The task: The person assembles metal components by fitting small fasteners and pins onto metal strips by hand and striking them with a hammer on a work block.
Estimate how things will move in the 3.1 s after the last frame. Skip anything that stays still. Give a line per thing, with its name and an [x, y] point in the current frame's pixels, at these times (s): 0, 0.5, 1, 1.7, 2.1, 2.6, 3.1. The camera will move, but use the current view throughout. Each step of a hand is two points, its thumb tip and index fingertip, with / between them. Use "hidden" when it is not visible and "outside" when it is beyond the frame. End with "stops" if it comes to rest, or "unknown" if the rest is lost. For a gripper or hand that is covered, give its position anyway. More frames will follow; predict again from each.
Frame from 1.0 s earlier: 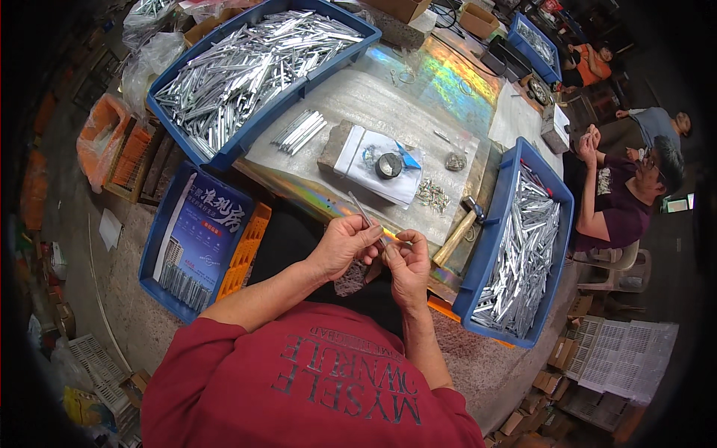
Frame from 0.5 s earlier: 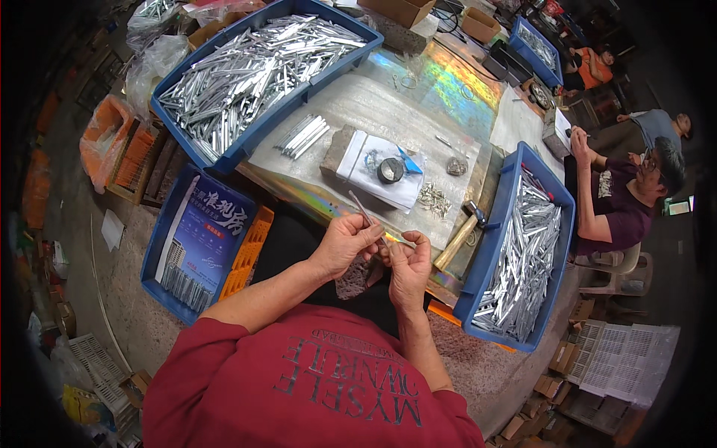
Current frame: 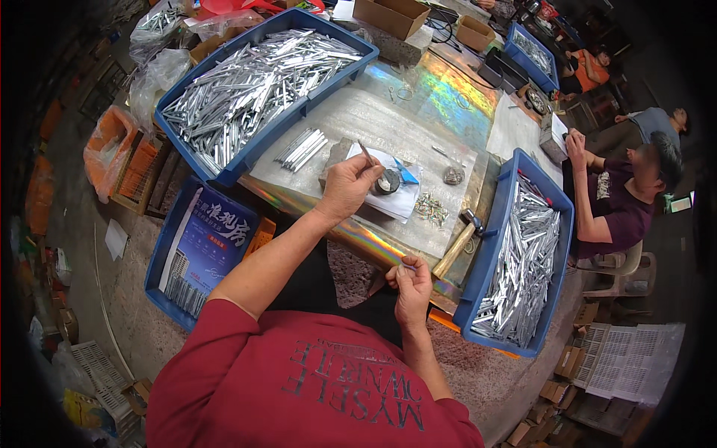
wooden-handled ball-peen hammer: [459, 242] [459, 242] [459, 242] [459, 242] [465, 243] [457, 188] [504, 194]
thin metal strip assembly: [371, 165] [377, 163] [390, 168] [385, 185] [390, 186] stops
left hand: [380, 168]/[381, 170] [385, 168]/[383, 166] [390, 177]/[387, 173] stops
right hand: [402, 266]/[404, 257] [406, 267]/[406, 260] [399, 164]/[404, 152] [431, 231]/[447, 216] [455, 251]/[462, 241] [449, 237]/[466, 202] [478, 236]/[502, 198]

